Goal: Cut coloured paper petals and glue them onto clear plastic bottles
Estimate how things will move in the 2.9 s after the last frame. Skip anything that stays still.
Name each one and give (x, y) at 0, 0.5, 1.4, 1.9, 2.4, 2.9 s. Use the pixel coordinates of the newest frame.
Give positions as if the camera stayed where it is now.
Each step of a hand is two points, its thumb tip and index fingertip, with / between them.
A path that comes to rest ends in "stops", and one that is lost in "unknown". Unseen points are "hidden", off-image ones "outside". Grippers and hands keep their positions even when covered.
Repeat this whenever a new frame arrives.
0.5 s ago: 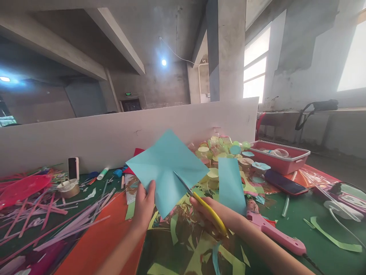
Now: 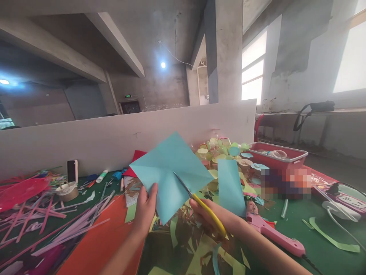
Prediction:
light blue paper sheet: (170, 175) (174, 178) (175, 178) (176, 178) (178, 181) (180, 185)
left hand: (157, 183)/(156, 186) (159, 184)/(159, 183) (160, 184)/(159, 186) (161, 184)/(160, 188) (165, 186)/(161, 194) (168, 186)/(167, 189)

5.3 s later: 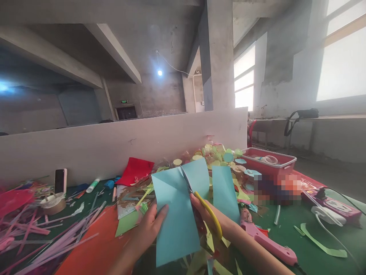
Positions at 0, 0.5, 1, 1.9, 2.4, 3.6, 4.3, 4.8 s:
yellow-handled scissors: (199, 199) (199, 199) (199, 200) (210, 234) (210, 234) (210, 234) (194, 214) (192, 213)
light blue paper sheet: (177, 206) (181, 209) (175, 209) (180, 220) (184, 228) (186, 215) (172, 192) (161, 181)
left hand: (167, 206)/(170, 199) (170, 208)/(173, 209) (167, 204)/(169, 197) (172, 206)/(176, 203) (171, 207)/(176, 198) (171, 210)/(172, 215) (160, 199)/(158, 205) (159, 194)/(155, 197)
right hand: (191, 194)/(202, 226) (189, 195)/(196, 215) (189, 192)/(200, 220) (194, 188)/(191, 208) (189, 200)/(195, 212) (195, 197)/(193, 195) (199, 221)/(202, 215) (202, 219)/(202, 216)

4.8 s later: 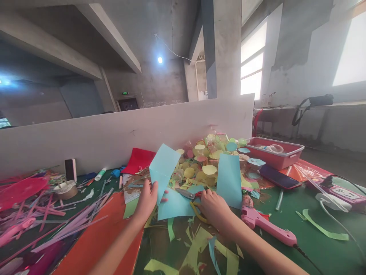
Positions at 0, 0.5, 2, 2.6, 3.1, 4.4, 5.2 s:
yellow-handled scissors: (193, 199) (196, 195) (194, 199) (193, 198) (193, 199) (196, 198) (202, 188)
light blue paper sheet: (163, 170) (166, 175) (167, 168) (172, 170) (176, 171) (185, 176) (187, 199)
left hand: (162, 181)/(157, 184) (164, 187)/(161, 189) (160, 183)/(160, 188) (164, 185)/(165, 190) (167, 185)/(167, 189) (178, 191)/(176, 196) (185, 201)/(186, 194)
right hand: (203, 205)/(203, 201) (202, 201)/(205, 198) (190, 207)/(201, 208) (190, 206)/(201, 208) (189, 207)/(201, 206) (187, 204)/(199, 205) (190, 191)/(200, 192)

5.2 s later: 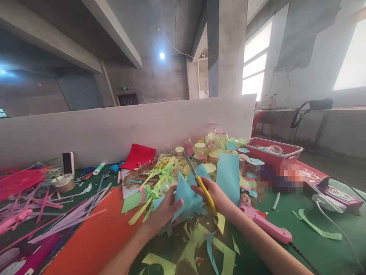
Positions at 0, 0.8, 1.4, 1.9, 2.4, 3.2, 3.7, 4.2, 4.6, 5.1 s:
yellow-handled scissors: (201, 185) (207, 177) (210, 173) (212, 172) (208, 174) (217, 173) (215, 174) (213, 176) (212, 178) (212, 179)
light blue paper sheet: (185, 196) (183, 180) (192, 179) (189, 177) (187, 175) (121, 203) (128, 204) (133, 205) (132, 208) (132, 209)
left hand: (184, 197)/(185, 191) (183, 185)/(184, 183) (193, 182)/(191, 179) (189, 180)/(188, 178) (187, 179)/(182, 172) (122, 202)/(114, 192) unknown

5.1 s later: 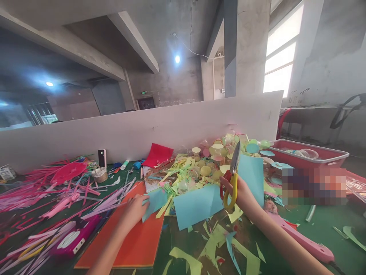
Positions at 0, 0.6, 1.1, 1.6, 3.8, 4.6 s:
yellow-handled scissors: (232, 180) (232, 179) (232, 180) (239, 174) (233, 179) (237, 177)
light blue paper sheet: (155, 201) (152, 198) (151, 196) stops
light blue paper half-sheet: (198, 205) (198, 205) (198, 205) (198, 205) (200, 192) (213, 180)
left hand: (146, 201)/(149, 198) (140, 198)/(144, 193) (143, 191)/(145, 191) (190, 188)/(195, 189) (187, 183)/(190, 183) (204, 181)/(204, 178)

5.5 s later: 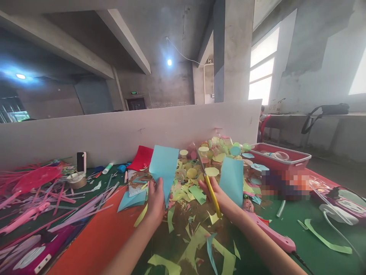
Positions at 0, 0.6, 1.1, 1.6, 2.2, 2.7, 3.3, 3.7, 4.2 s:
yellow-handled scissors: (208, 183) (198, 193) stops
light blue paper half-sheet: hidden hidden (165, 163) (166, 163) (175, 164) (175, 164) (180, 165) (184, 167) (186, 169)
right hand: (196, 184)/(205, 187) (191, 200)/(202, 205) (193, 199)/(206, 205) (192, 199)/(204, 205) (194, 201)/(204, 206) (193, 201)/(205, 204) (191, 200)/(201, 204) (191, 201)/(200, 203) (190, 201)/(198, 201)

